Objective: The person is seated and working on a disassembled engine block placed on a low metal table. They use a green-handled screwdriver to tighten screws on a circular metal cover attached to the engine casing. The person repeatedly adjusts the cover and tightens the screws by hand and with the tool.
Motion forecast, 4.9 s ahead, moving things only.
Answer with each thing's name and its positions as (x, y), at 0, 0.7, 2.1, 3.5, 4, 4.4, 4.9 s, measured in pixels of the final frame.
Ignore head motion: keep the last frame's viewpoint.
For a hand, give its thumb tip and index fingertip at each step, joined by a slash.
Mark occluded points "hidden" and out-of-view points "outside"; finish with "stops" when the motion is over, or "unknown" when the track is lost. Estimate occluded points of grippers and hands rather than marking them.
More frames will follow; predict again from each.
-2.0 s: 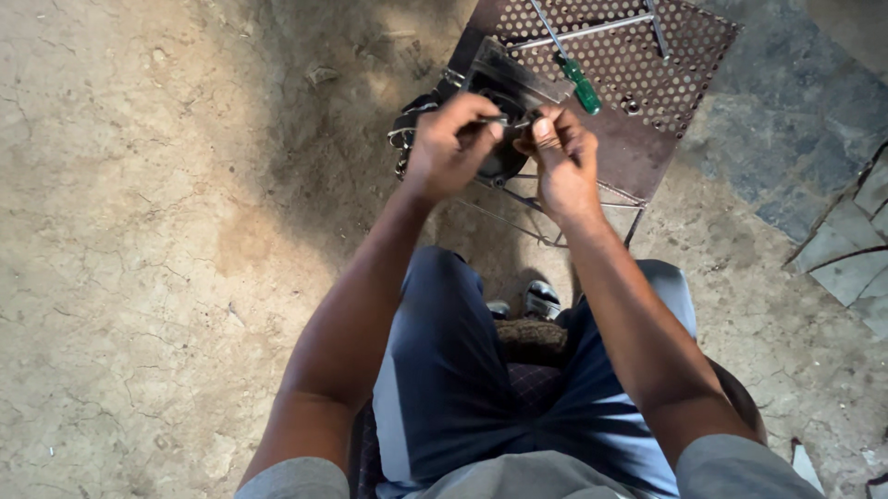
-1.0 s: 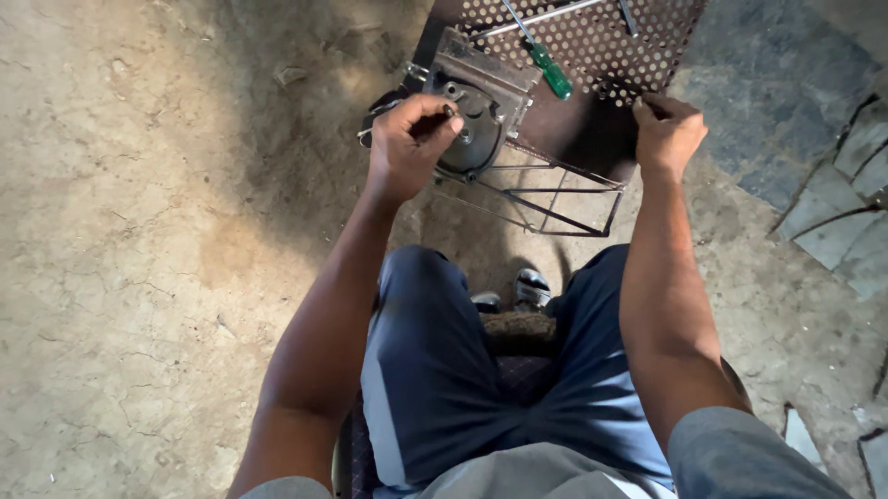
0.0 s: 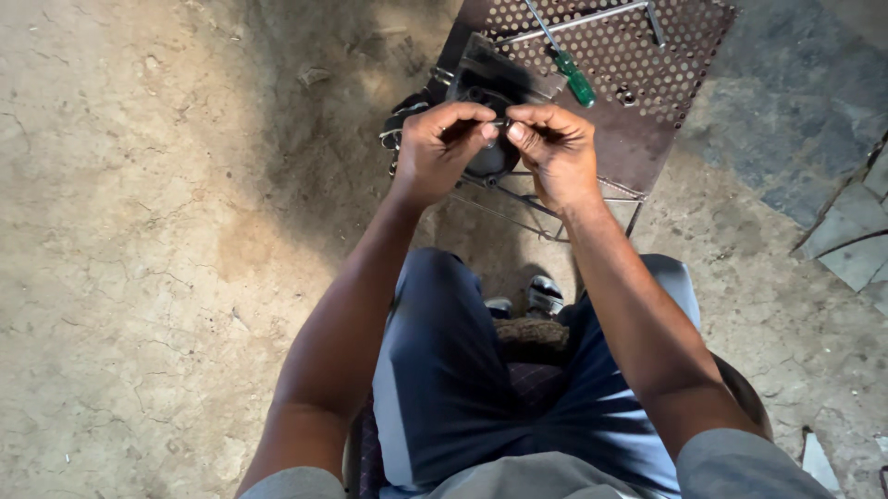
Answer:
small metal screw: (497, 123) (494, 128) (474, 109) hidden hidden hidden hidden
small metal screw: (509, 123) (507, 124) (529, 151) (489, 188) hidden hidden hidden
left hand: (493, 129)/(491, 115) (501, 142)/(496, 109) (466, 103)/(469, 85) (476, 110)/(472, 94) (479, 112)/(468, 96) (474, 112)/(470, 89) (472, 110)/(472, 95)
right hand: (514, 130)/(514, 115) (514, 128)/(509, 120) (538, 156)/(541, 146) (494, 201)/(493, 186) (479, 204)/(490, 191) (479, 205)/(491, 186) (484, 201)/(486, 185)

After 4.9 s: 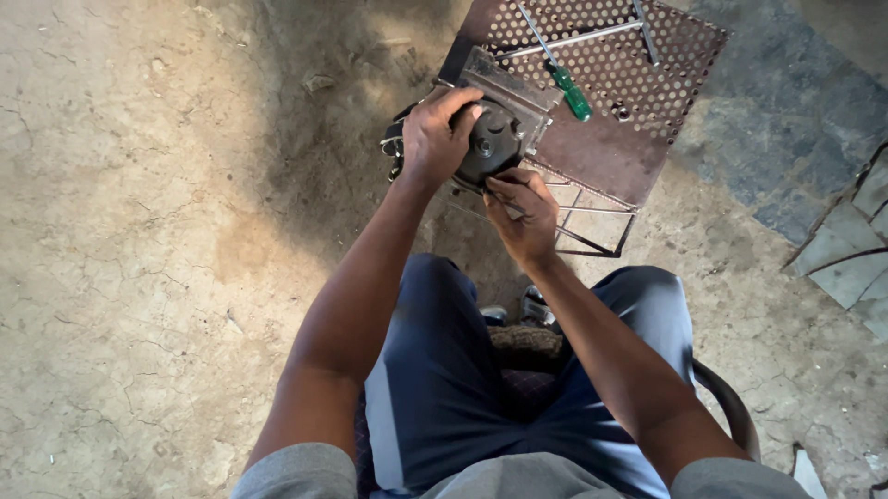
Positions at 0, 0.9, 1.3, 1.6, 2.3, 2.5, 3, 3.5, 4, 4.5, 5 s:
left hand: (477, 108)/(478, 92) (483, 111)/(470, 98) (483, 113)/(478, 95) (483, 114)/(474, 100) (479, 113)/(481, 101) (485, 117)/(478, 95) (476, 114)/(482, 100) (481, 116)/(474, 102) (489, 123)/(470, 98) (476, 117)/(480, 98) (478, 117)/(480, 101)
right hand: (487, 196)/(489, 180) (480, 198)/(495, 189) (485, 199)/(492, 183) (488, 202)/(494, 183) (490, 202)/(493, 188) (484, 201)/(497, 191) (483, 200)/(498, 191) (488, 202)/(493, 189) (492, 203)/(492, 188) (485, 203)/(498, 188) (483, 202)/(502, 194)

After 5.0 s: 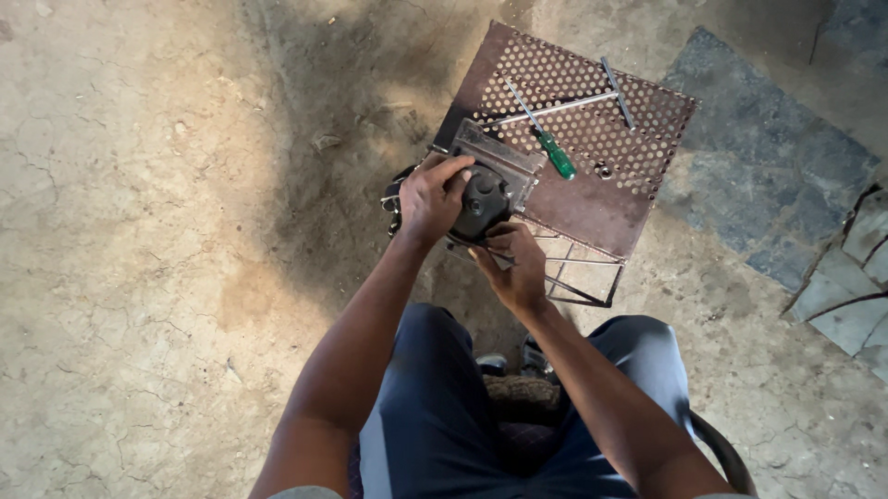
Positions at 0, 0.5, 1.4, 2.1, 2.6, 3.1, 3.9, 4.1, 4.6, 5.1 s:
green-handled screwdriver: (540, 130) (540, 130) (540, 130) (544, 130) (609, 117) (532, 173) (489, 187) (488, 169) (487, 176) (480, 181)
right hand: (473, 250)/(491, 242) (478, 249)/(483, 238) (477, 249)/(483, 239) (549, 167)/(567, 139) (637, 126)/(673, 106) (551, 156)/(598, 114) (524, 172)/(511, 180) (510, 142)/(485, 143) (506, 145)/(492, 146) (489, 158)/(504, 130)

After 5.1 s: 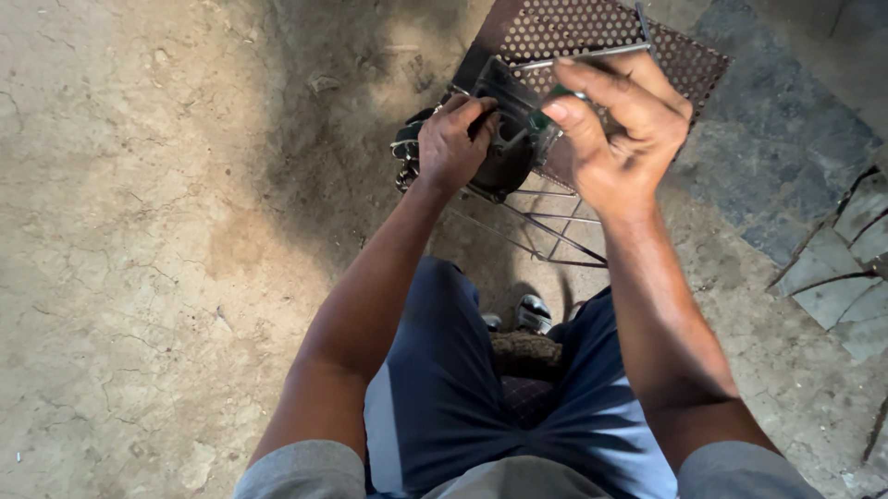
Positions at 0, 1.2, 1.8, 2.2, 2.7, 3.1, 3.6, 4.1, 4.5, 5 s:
green-handled screwdriver: (537, 123) (542, 121) (542, 118) (545, 130) (549, 132) (545, 127) (543, 128) (541, 128) (539, 128) (557, 131)
right hand: (546, 98)/(568, 65) (565, 102)/(568, 83) (584, 78)/(555, 79) (591, 105)/(571, 114) (608, 88)/(577, 110) (585, 82)/(551, 80) (548, 71)/(542, 109) (579, 91)/(575, 134) (563, 82)/(552, 101) (575, 115)/(609, 72)

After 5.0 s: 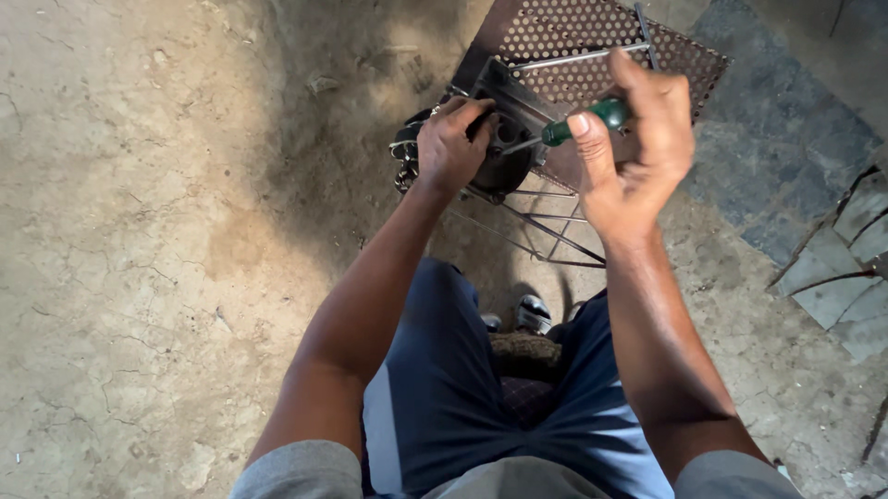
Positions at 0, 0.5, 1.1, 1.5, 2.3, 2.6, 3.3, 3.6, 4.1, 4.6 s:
green-handled screwdriver: (556, 133) (546, 137) (544, 129) (538, 130) (541, 132) (542, 132) (688, 78) (606, 127) stops
right hand: (574, 117)/(608, 74) (553, 141)/(578, 103) (564, 121)/(572, 98) (548, 123)/(568, 98) (541, 133)/(568, 102) (565, 125)/(573, 105) (752, 112)/(761, 123) (636, 156)/(643, 162) (608, 157)/(624, 146) (623, 156)/(624, 148)

